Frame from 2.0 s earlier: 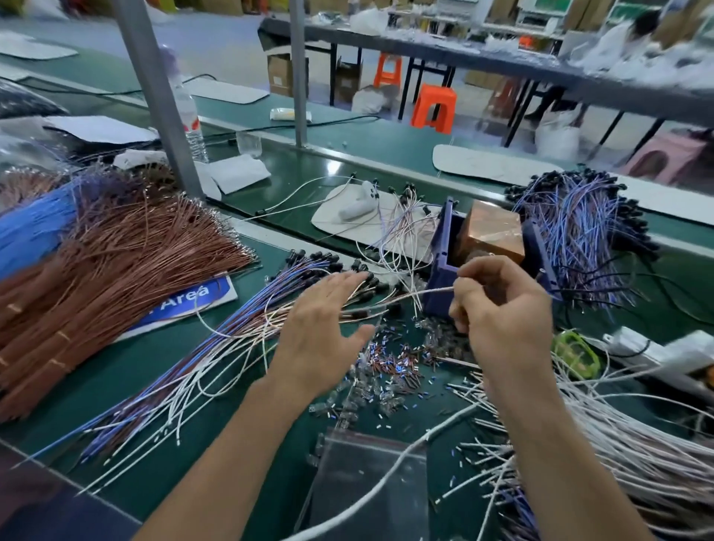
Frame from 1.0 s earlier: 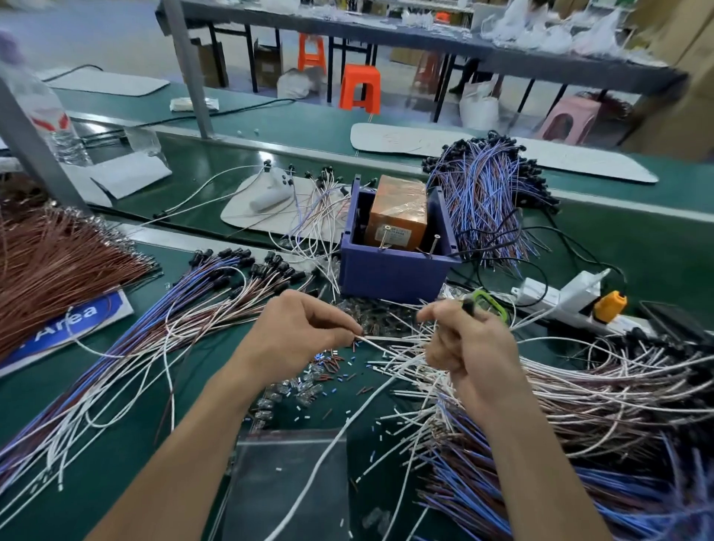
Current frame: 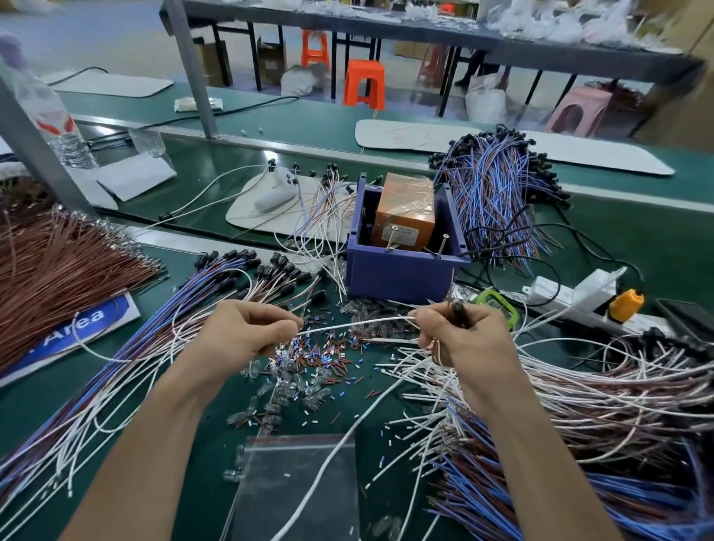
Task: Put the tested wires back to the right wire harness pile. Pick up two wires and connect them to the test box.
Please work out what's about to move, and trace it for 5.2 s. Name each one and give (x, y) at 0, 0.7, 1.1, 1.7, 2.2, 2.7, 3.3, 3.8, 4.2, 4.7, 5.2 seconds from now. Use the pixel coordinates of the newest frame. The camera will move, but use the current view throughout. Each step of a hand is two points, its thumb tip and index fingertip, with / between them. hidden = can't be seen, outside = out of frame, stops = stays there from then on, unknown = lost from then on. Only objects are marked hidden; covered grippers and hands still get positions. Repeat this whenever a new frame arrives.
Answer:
white and brown wire pair with black bulb socket: (368, 321) (370, 321) (385, 307) (397, 358) (405, 346) (412, 333) (422, 308) (422, 308) (423, 305) (425, 310) (443, 338)
left hand: (298, 331)/(300, 324) (249, 311)/(257, 296) (297, 334)/(298, 320) (375, 317)/(376, 305) (405, 326)/(410, 316) (384, 290)/(386, 294) (383, 263)/(388, 277) (391, 261)/(394, 275) (391, 265)/(395, 277) (388, 264)/(393, 278) (382, 301)/(375, 322)
right hand: (416, 312)/(413, 316) (437, 322)/(437, 330) (453, 319)/(440, 307) (393, 334)/(375, 347) (401, 318)/(404, 336) (433, 322)/(414, 315) (455, 293)/(463, 298) (447, 292)/(460, 295) (448, 290)/(455, 294) (459, 296)/(469, 300) (508, 327)/(482, 328)

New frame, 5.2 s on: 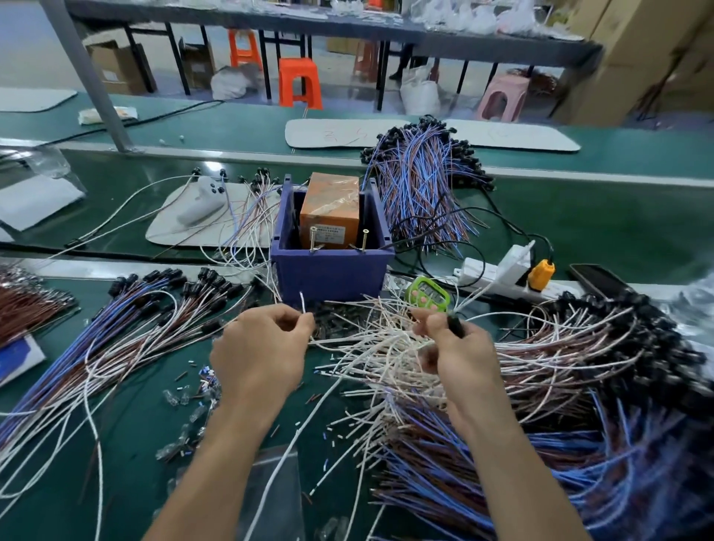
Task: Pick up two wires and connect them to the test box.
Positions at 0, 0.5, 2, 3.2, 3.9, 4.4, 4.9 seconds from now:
white and brown wire pair with black bulb socket: (374, 331) (446, 327) (540, 345) hidden hidden hidden hidden
white and brown wire pair with black bulb socket: hidden hidden hidden (166, 333) (182, 297) (260, 294) (306, 301)
left hand: (311, 304)/(305, 326) (430, 324)/(444, 315) (460, 343)/(465, 324) (133, 368)/(129, 344) (182, 313)/(178, 292) (219, 312)/(225, 304) (305, 305)/(309, 295)
right hand: (434, 312)/(409, 316) (468, 300)/(449, 353) (611, 300)/(656, 329) (232, 318)/(207, 308) (203, 284)/(191, 287) (338, 320)/(335, 286) (317, 304)/(298, 294)

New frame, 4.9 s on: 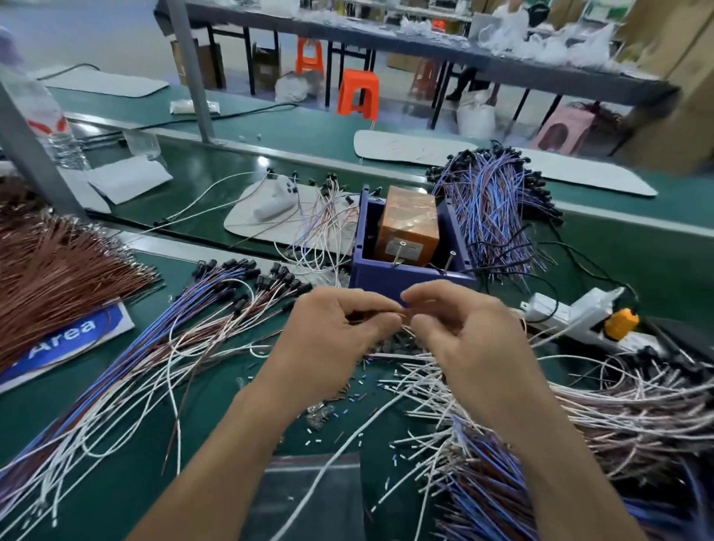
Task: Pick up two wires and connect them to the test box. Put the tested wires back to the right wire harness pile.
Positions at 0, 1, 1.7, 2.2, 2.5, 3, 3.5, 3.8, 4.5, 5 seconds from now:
white and brown wire pair with black bulb socket: (404, 316) (434, 318) (418, 298) (434, 312) (432, 343) (449, 322) (438, 310) (435, 304) (441, 333) (528, 354)
left hand: (401, 319)/(411, 311) (296, 328)/(306, 321) (242, 282)/(251, 274) (349, 295)/(373, 353) (342, 307)/(360, 308) (365, 303)/(381, 303) (366, 269)/(374, 281) (359, 266)/(368, 282) (352, 279)/(356, 283) (510, 343)/(505, 321)
right hand: (413, 320)/(397, 308) (517, 309)/(520, 316) (509, 310)/(515, 311) (507, 310)/(512, 311) (481, 350)/(483, 360) (496, 294)/(494, 311) (502, 270)/(501, 282) (508, 266)/(507, 278) (488, 308)/(493, 325) (553, 336)/(539, 347)

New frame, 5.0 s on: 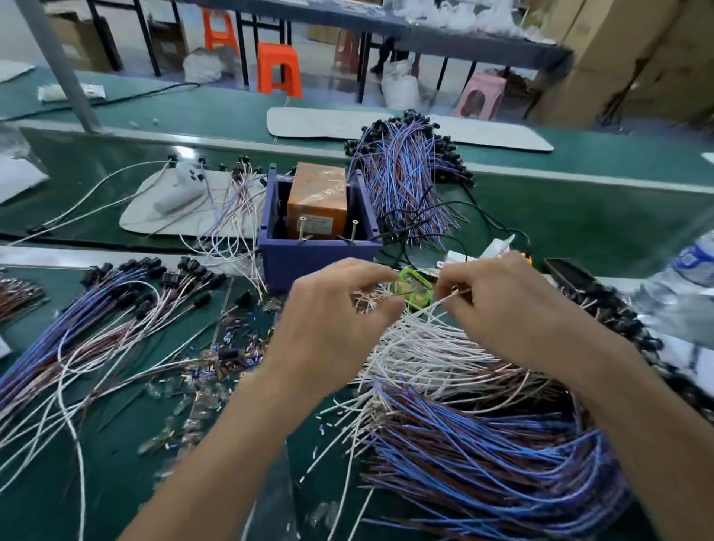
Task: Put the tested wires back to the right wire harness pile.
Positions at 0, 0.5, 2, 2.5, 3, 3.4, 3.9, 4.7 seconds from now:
white and brown wire pair with black bulb socket: (422, 307) (498, 299) hidden hidden hidden hidden hidden hidden
white and brown wire pair with black bulb socket: hidden hidden (168, 338) (154, 336) (171, 329) (196, 328) (249, 309) (289, 344)
left hand: (402, 299)/(397, 280) (465, 300)/(477, 305) (168, 338)/(169, 334) (153, 337)/(153, 319) (167, 328)/(163, 303) (201, 338)/(189, 301) (200, 354)/(210, 342) (156, 327)/(153, 318)
right hand: (443, 287)/(434, 299) (541, 290)/(539, 310) (285, 361)/(259, 353) (261, 352)/(242, 354) (206, 330)/(194, 327) (230, 302)/(213, 305) (321, 265)/(305, 262) (390, 259)/(376, 256)

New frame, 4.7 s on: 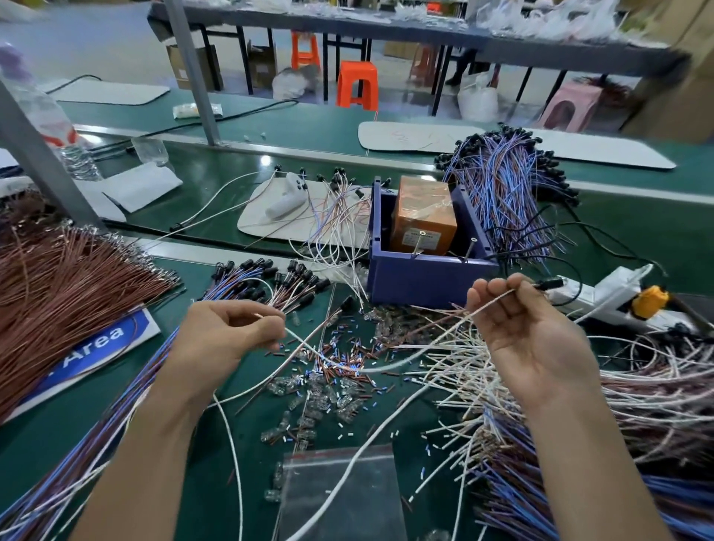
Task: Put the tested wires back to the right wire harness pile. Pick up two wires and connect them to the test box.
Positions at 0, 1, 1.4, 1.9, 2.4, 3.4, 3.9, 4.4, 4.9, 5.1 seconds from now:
white and brown wire pair with black bulb socket: (407, 358) (428, 319) (434, 318) (459, 321) (438, 306) (444, 279) (446, 319) (443, 309) (440, 302) (440, 303)
left hand: (284, 326)/(284, 317) (389, 337)/(394, 321) (395, 360)/(405, 346) (377, 354)/(378, 336) (405, 323)/(415, 312) (405, 307)/(417, 307) (340, 257)/(371, 238) (395, 260)/(396, 263) (390, 247)/(389, 249) (389, 250)/(389, 252)
right hand: (515, 282)/(505, 278) (479, 288)/(468, 284) (505, 295)/(500, 290) (525, 298)/(529, 293) (488, 300)/(481, 298) (548, 272)/(510, 261) (565, 243)/(546, 252) (519, 255)/(516, 263) (516, 252)/(515, 254) (518, 249)/(515, 255)

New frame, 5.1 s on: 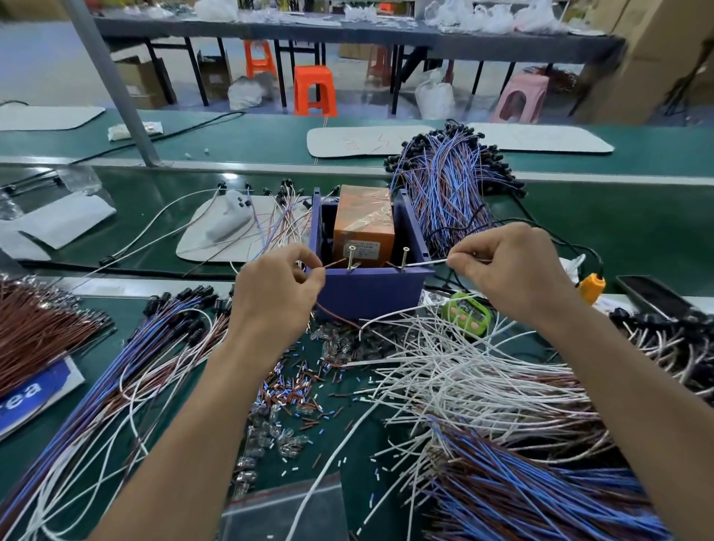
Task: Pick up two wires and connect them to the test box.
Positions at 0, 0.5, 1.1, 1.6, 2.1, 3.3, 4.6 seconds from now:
white and brown wire pair with black bulb socket: (377, 318) (378, 314) (376, 314) (403, 315) (403, 309) (320, 352) (572, 369)
left hand: (321, 268)/(321, 271) (323, 264)/(322, 268) (322, 262)/(320, 265) (376, 270)/(364, 272) (385, 291)/(381, 298) (333, 321)/(343, 334) (518, 370)/(521, 369)
right hand: (448, 255)/(446, 262) (449, 249)/(445, 254) (444, 246)/(445, 255) (440, 244)/(445, 269) (409, 287)/(411, 290) (444, 300)/(467, 264) (626, 345)/(687, 359)

